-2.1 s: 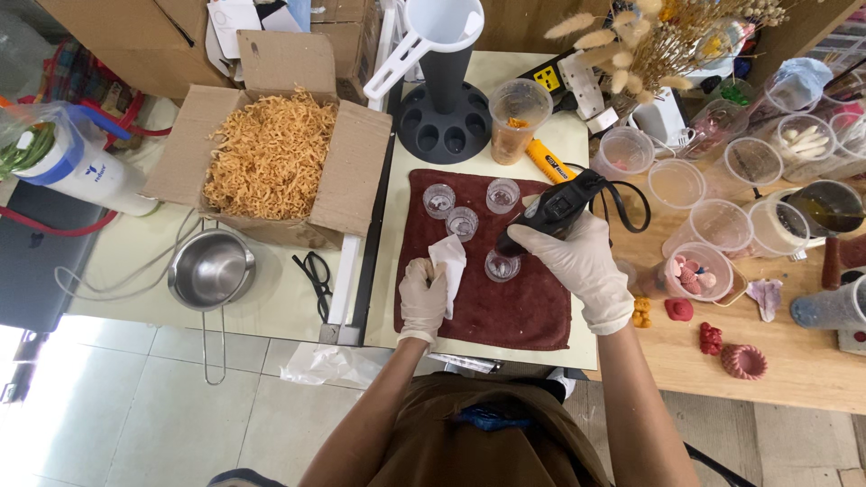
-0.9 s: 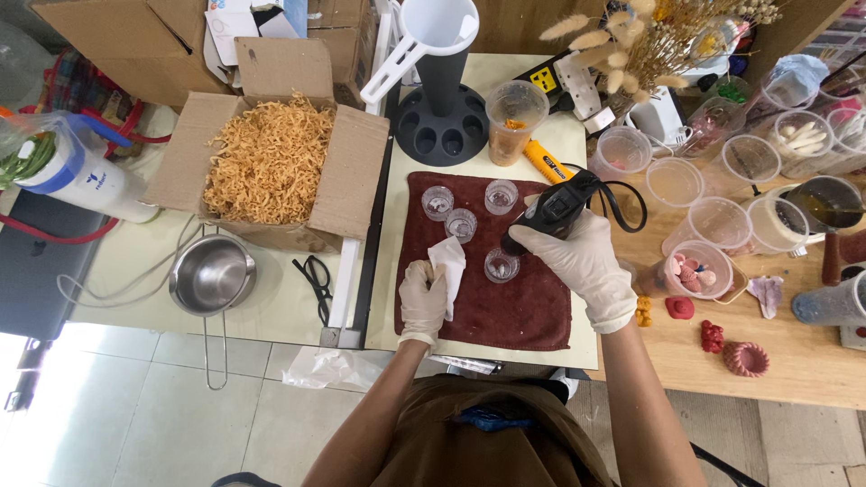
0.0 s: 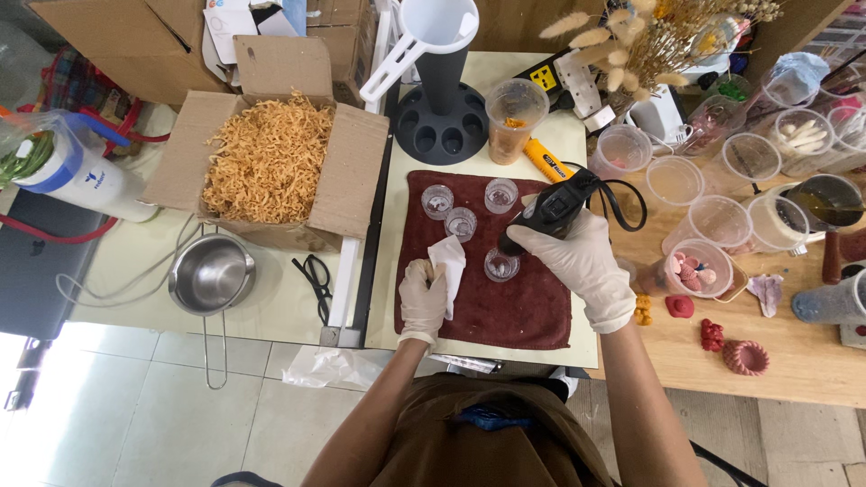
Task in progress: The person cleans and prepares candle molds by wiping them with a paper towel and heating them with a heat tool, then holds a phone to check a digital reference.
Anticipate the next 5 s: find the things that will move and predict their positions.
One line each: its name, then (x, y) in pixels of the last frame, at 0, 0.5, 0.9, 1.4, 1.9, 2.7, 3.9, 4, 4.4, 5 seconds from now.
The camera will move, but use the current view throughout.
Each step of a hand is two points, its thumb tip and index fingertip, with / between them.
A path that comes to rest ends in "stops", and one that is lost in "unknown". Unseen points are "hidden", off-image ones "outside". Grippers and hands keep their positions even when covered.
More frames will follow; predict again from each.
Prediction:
black heat gun with red nozzle: (552, 211) (542, 216) (548, 219) (561, 211) (557, 213) (585, 249) (557, 262) (557, 262) (561, 263) (553, 258)
white paper towel: (449, 266) (449, 266) (462, 261) (463, 302) (463, 302) (430, 251) (449, 257) (449, 257) (449, 257) (470, 273)
small clear candle mold: (501, 265) (501, 265) (501, 265) (501, 265) (501, 265) (501, 265) (515, 233) (515, 235) (519, 240) (516, 248)
left hand: (443, 266)/(432, 280) (442, 266)/(431, 280) (455, 254)/(444, 252) (572, 237)/(584, 178) (575, 241)/(578, 197) (410, 279)/(409, 246) (517, 258)/(526, 212) (515, 257)/(526, 208) (532, 266)/(515, 204) (461, 274)/(454, 272)
right hand: (514, 232)/(527, 211) (505, 238)/(520, 217) (508, 243)/(519, 218) (522, 246)/(529, 223) (522, 247)/(529, 239) (566, 239)/(571, 243) (536, 250)/(556, 262) (536, 250)/(556, 262) (540, 251)/(556, 264) (532, 251)/(563, 262)

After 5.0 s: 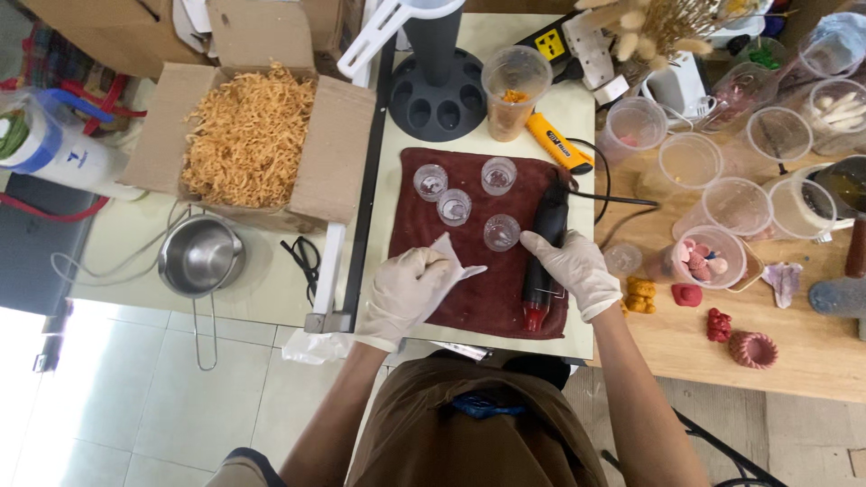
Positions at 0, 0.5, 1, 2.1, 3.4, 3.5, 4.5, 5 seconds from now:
black heat gun with red nozzle: (547, 246) (547, 253) (579, 262) (595, 174) (571, 173) (570, 174) (565, 180) (564, 183)
white paper towel: (451, 266) (451, 278) (438, 287) (444, 300) (466, 307) (464, 300) stops
left hand: (444, 266)/(437, 263) (450, 277)/(449, 261) (424, 262)/(419, 261) (553, 197)/(553, 94) (476, 288)/(462, 248) (465, 282)/(462, 251) (461, 280)/(463, 255) (461, 281)/(460, 264)
right hand: (524, 239)/(558, 250) (525, 242)/(558, 251) (585, 248)/(561, 242) (550, 202)/(564, 184) (528, 187)/(547, 169) (526, 188)/(544, 173) (517, 199)/(540, 182) (516, 201)/(539, 186)

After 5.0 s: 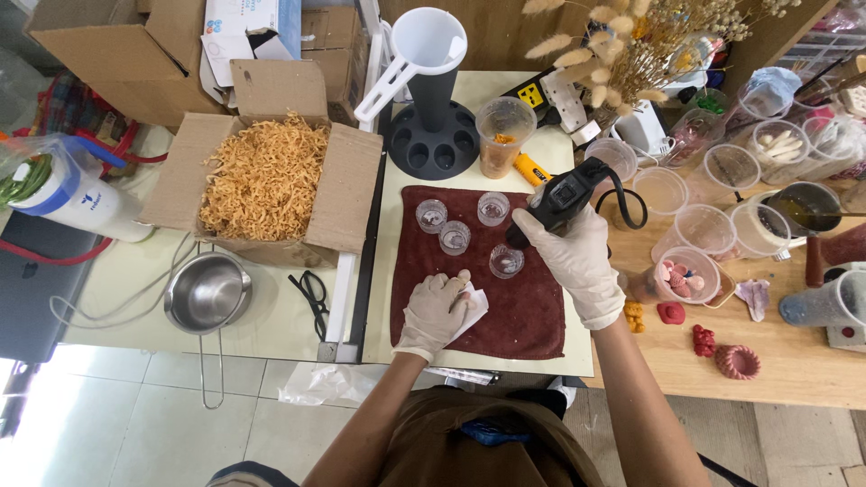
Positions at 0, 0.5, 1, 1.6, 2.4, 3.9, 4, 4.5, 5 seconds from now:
black heat gun with red nozzle: (559, 200) (553, 201) (552, 203) (552, 203) (565, 206) (567, 217) (569, 217) (577, 216) (570, 221)
left hand: (465, 299)/(463, 284) (466, 298)/(467, 276) (466, 299)/(467, 275) (466, 297)/(467, 275) (496, 279)/(487, 231) (473, 301)/(471, 271) (476, 302)/(469, 266) (520, 294)/(508, 217) (493, 300)/(475, 246)
right hand: (518, 217)/(538, 203) (512, 217)/(533, 202) (512, 219)/(531, 205) (512, 221)/(531, 205) (526, 224)/(545, 212) (527, 233)/(543, 218) stops

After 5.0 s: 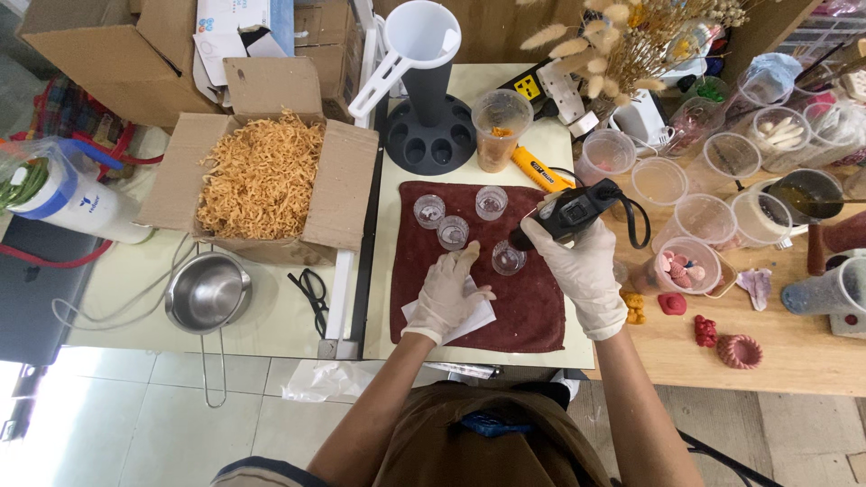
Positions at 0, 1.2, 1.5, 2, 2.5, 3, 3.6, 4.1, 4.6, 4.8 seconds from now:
black heat gun with red nozzle: (568, 214) (572, 214) (568, 211) (597, 243) (597, 302) (601, 303) (603, 260) (597, 235) stops
left hand: (493, 294)/(474, 241) (517, 296)/(488, 217) (517, 294)/(493, 219) (519, 299)/(478, 223) (464, 293)/(454, 249) (458, 302)/(448, 262) stops
right hand: (528, 224)/(543, 208) (529, 226)/(546, 210) (526, 224)/(543, 208) (554, 241)/(573, 235) (558, 299)/(582, 277) (563, 302)/(589, 278) (563, 261)/(583, 250) (557, 238)/(574, 232) stops

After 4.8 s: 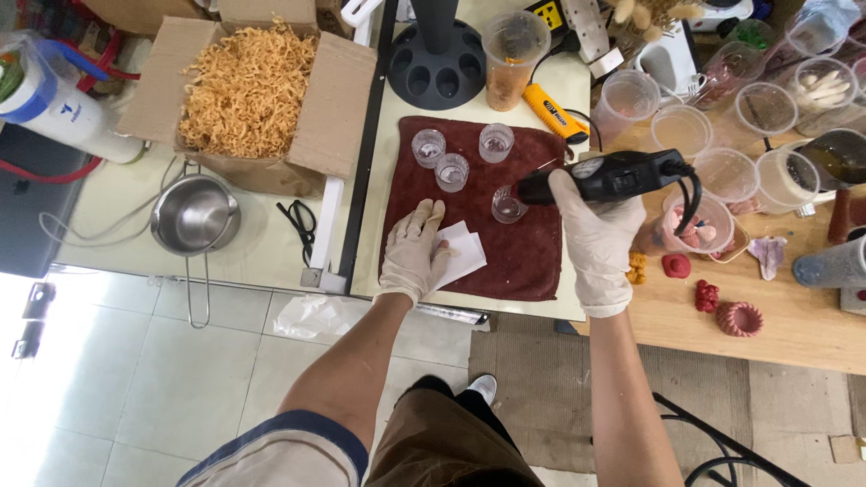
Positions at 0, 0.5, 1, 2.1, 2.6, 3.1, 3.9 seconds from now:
black heat gun with red nozzle: (602, 179) (587, 163) (590, 165) (580, 156) stops
right hand: (558, 177)/(579, 174) (544, 165)/(566, 160) (549, 162)/(571, 156) (541, 156)/(563, 151) (542, 156)/(568, 148) (545, 156)/(569, 147) (544, 165)/(569, 146)

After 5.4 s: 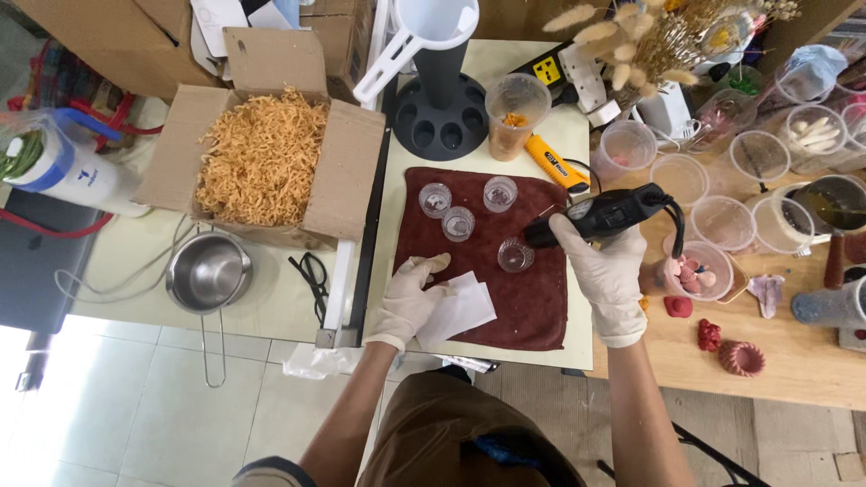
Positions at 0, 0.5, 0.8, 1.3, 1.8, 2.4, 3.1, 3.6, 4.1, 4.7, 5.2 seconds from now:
black heat gun with red nozzle: (597, 216) (595, 219) (597, 218) (603, 219) (612, 212) (610, 212) (600, 210) (620, 199) (629, 198) (555, 240) (554, 205)
white paper towel: (457, 307) (457, 307) (457, 307) (457, 307) (457, 307) (457, 307) (457, 307) (457, 307) (457, 307) (479, 288) (545, 256)
small clear candle mold: (516, 254) (516, 254) (519, 255) (521, 246) (521, 244) (521, 239) (520, 238) (524, 241) stops
left hand: (449, 290)/(446, 259) (504, 282)/(494, 224) (529, 280)/(509, 201) (530, 269)/(512, 193) (526, 256)/(521, 186) (526, 258)/(505, 187) (530, 256)/(510, 195) (637, 215)/(646, 166) (519, 191)/(511, 151) (469, 288)/(456, 283) (507, 267)/(489, 233)
right hand: (557, 221)/(575, 214) (555, 225)/(572, 216) (555, 227)/(575, 217) (562, 225)/(583, 205) (572, 217)/(593, 205) (566, 217)/(587, 204) (558, 217)/(579, 198) (549, 222)/(563, 202) (607, 186)/(620, 171) (546, 226)/(571, 205) (549, 265)/(552, 247)

